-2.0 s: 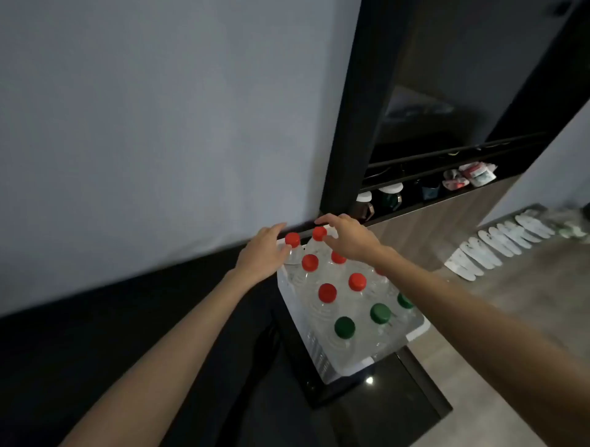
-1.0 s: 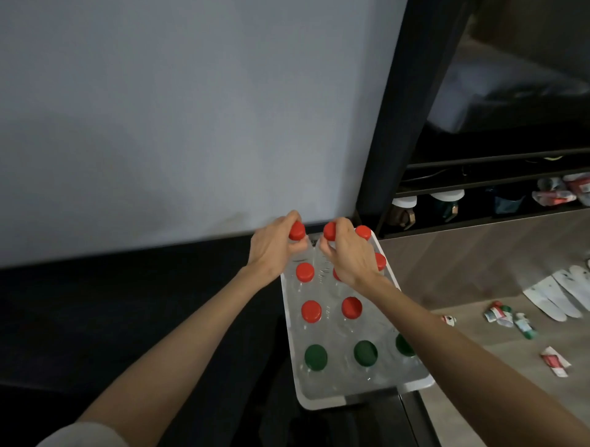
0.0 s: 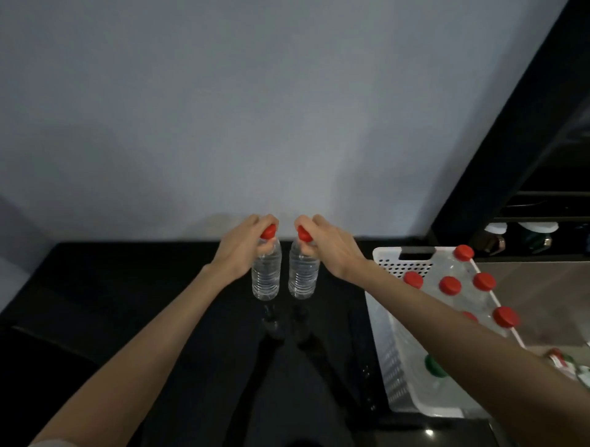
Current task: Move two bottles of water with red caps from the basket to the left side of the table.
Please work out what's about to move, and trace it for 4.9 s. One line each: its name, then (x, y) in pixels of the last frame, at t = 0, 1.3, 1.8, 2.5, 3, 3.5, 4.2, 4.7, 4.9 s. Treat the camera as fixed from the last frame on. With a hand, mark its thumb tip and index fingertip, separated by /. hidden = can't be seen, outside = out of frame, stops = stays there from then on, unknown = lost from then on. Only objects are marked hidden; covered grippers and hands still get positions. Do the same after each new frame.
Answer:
red-capped water bottle: (303, 265) (290, 269) stops
red-capped water bottle: (408, 288) (408, 288) (412, 296) (425, 273) (342, 249) (252, 299) (254, 299) (262, 302) (262, 302)
red-capped water bottle: (442, 297) hidden (441, 301) (459, 275) (382, 239) (321, 271) (315, 267) (320, 262) (322, 261)
left hand: (274, 242)/(276, 230) (359, 237)/(356, 200) (423, 292)/(421, 268) (434, 252)/(424, 240) (348, 212)/(335, 198) (257, 270)/(249, 262) (258, 277)/(248, 263) (370, 241)/(370, 213) (434, 257)/(436, 230)
right hand: (300, 242)/(303, 232) (404, 238)/(392, 220) (438, 293)/(435, 280) (456, 246)/(470, 245) (384, 195)/(391, 186) (318, 249)/(320, 239) (315, 247)/(312, 225) (407, 241)/(400, 221) (457, 257)/(452, 239)

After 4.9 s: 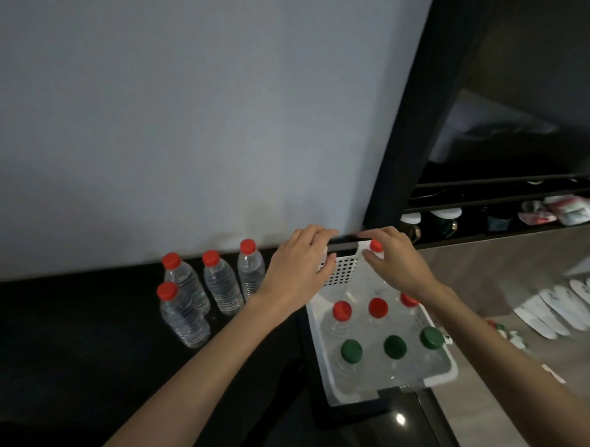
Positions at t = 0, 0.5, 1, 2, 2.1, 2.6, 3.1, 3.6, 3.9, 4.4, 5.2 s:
red-capped water bottle: (338, 326) (338, 327) (334, 321) (293, 258) (272, 263) (215, 309) (217, 310) (216, 314) (211, 301) stops
red-capped water bottle: (388, 277) (380, 281) (369, 286) (346, 250) (325, 250) (255, 306) (243, 298) (245, 294) stops
red-capped water bottle: (372, 323) (372, 323) (372, 323) (372, 323) (372, 323) (372, 323) (372, 323) (372, 323) (373, 323) (373, 323) (364, 313)
left hand: (335, 251)/(336, 226) (354, 328)/(352, 302) (348, 318)/(344, 305) (295, 232)/(291, 219) (277, 239)/(271, 225) (215, 291)/(214, 272) (211, 292)/(211, 274) (214, 289)/(216, 261) (271, 273)/(274, 248) (386, 319)/(387, 290) (382, 301)/(373, 291)
right hand: (364, 249)/(359, 233) (380, 278)/(381, 266) (362, 282)/(369, 272) (337, 213)/(347, 202) (319, 210)/(330, 199) (239, 279)/(248, 265) (230, 284)/(233, 274) (242, 277)/(234, 263) (308, 270)/(300, 254) (400, 303)/(396, 287) (384, 295)/(396, 291)

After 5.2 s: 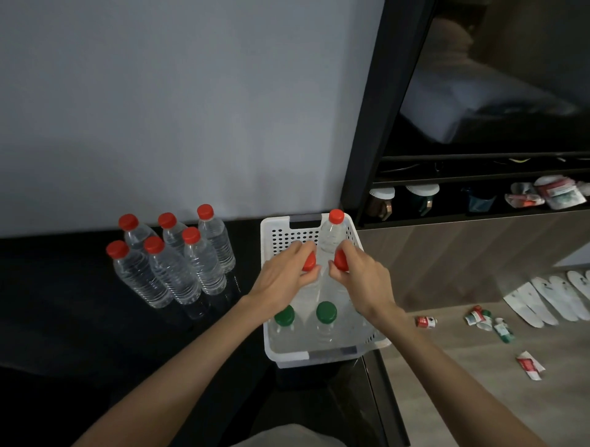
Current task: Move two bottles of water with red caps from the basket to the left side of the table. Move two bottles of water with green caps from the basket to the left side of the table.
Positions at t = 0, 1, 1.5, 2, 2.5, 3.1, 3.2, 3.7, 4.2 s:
red-capped water bottle: (309, 279) (128, 278) (119, 312) (131, 309) (124, 301) stops
red-capped water bottle: (337, 278) (180, 269) (162, 305) (164, 302) (168, 299) (173, 297) stops
green-capped water bottle: (286, 330) (286, 330) (286, 330) (286, 330) (286, 330) (289, 331) (290, 332) (291, 334) (264, 290)
green-capped water bottle: (324, 327) (324, 327) (324, 327) (324, 327) (325, 327) (325, 326) (326, 327) (323, 323) (313, 280)
left hand: (322, 267)/(316, 258) (107, 241)/(95, 235) (109, 288)/(102, 282) (111, 284)/(105, 270) (153, 241)/(155, 207) (296, 320)/(295, 297) (298, 322)/(290, 305) (296, 323)/(284, 311) (260, 262)/(248, 248)
right hand: (327, 262)/(340, 259) (155, 237)/(162, 228) (142, 290)/(137, 279) (143, 289)/(136, 270) (214, 246)/(205, 227) (314, 322)/(312, 303) (313, 324)/(316, 306) (310, 313)/(321, 301) (291, 248)/(307, 242)

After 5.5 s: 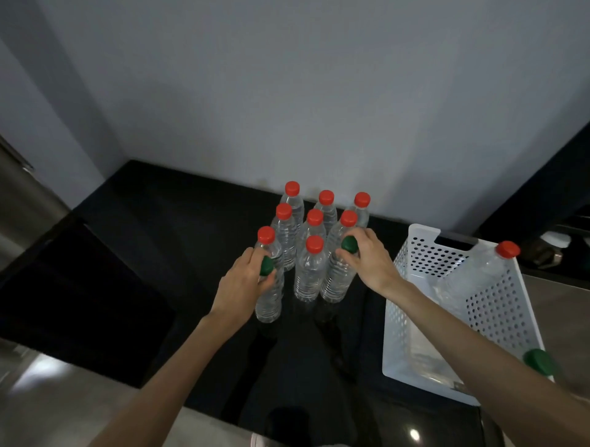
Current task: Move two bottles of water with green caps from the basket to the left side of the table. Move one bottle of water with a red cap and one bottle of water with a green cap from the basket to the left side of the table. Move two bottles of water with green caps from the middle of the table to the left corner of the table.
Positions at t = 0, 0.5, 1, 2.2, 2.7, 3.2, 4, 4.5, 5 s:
red-capped water bottle: (477, 275) (477, 275) (477, 275) (475, 296) (469, 285) (410, 270) (301, 308) (298, 304) (298, 304)
green-capped water bottle: (530, 367) (530, 367) (530, 367) (532, 362) (536, 357) (514, 297) (338, 316) (330, 316) (332, 327)
left hand: (275, 274)/(268, 263) (315, 257)/(313, 238) (472, 271)/(471, 247) (493, 284)/(493, 271) (495, 258)/(487, 250) (434, 232)/(427, 219) (305, 301)/(307, 279) (293, 289)/(298, 250) (274, 277)/(272, 259)
right hand: (336, 251)/(342, 239) (385, 255)/(385, 232) (517, 323)/(518, 314) (523, 322)/(543, 327) (522, 315)/(538, 315) (499, 241)/(517, 240) (331, 295)/(340, 288) (331, 297)/(336, 281) (325, 311)/(337, 308)

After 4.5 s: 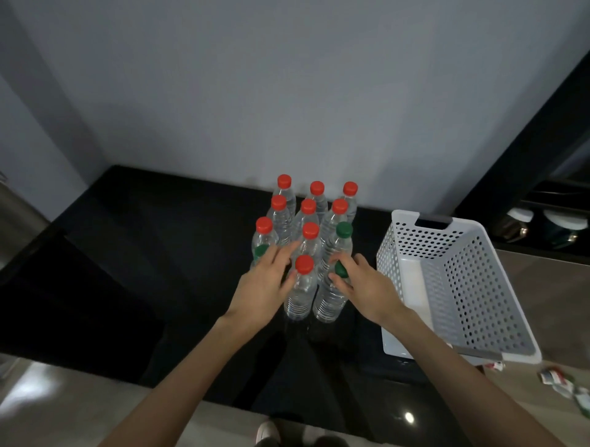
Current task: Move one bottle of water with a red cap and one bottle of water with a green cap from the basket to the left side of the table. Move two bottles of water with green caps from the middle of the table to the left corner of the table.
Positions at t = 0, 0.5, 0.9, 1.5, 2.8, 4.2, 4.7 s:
green-capped water bottle: (261, 258) (268, 286) (257, 298) (81, 338) (94, 169) (113, 143) (109, 142)
green-capped water bottle: (332, 293) (334, 301) (318, 331) (138, 331) (107, 158) (126, 142) (126, 142)
left hand: (297, 269)/(299, 234) (277, 262)/(273, 245) (259, 286)/(248, 276) (42, 318)/(40, 305) (62, 130)/(61, 127) (74, 111)/(75, 94) (77, 109)/(89, 94)
right hand: (331, 276)/(334, 261) (327, 288)/(338, 284) (303, 314)/(309, 305) (113, 308)/(126, 295) (85, 128)/(98, 125) (98, 113)/(108, 99) (101, 119)/(106, 105)

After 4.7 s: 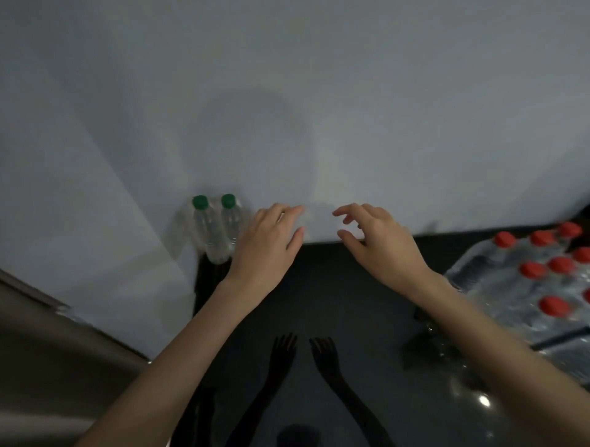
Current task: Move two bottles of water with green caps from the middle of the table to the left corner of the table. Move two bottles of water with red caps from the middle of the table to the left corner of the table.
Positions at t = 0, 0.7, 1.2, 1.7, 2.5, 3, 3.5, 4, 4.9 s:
red-capped water bottle: (525, 324) (525, 324) (529, 330) (519, 338) (288, 296) (216, 260) (208, 246) (208, 248) (199, 247)
red-capped water bottle: (562, 313) (562, 313) (565, 320) (557, 335) (339, 295) (243, 257) (232, 241) (231, 243) (221, 244)
left hand: (303, 225)/(302, 199) outside/(586, 264) (571, 320)/(561, 294) (547, 331)/(539, 316) (295, 278)/(289, 271) (222, 241)/(215, 237) (212, 236)/(198, 221) (218, 262)/(190, 238) (205, 262)/(182, 237)
right hand: (339, 231)/(335, 209) outside (589, 301)/(586, 291) (557, 316)/(557, 298) (335, 279)/(336, 267) (237, 241)/(242, 229) (228, 233)/(231, 216) (226, 258)/(239, 226) (224, 253)/(232, 223)

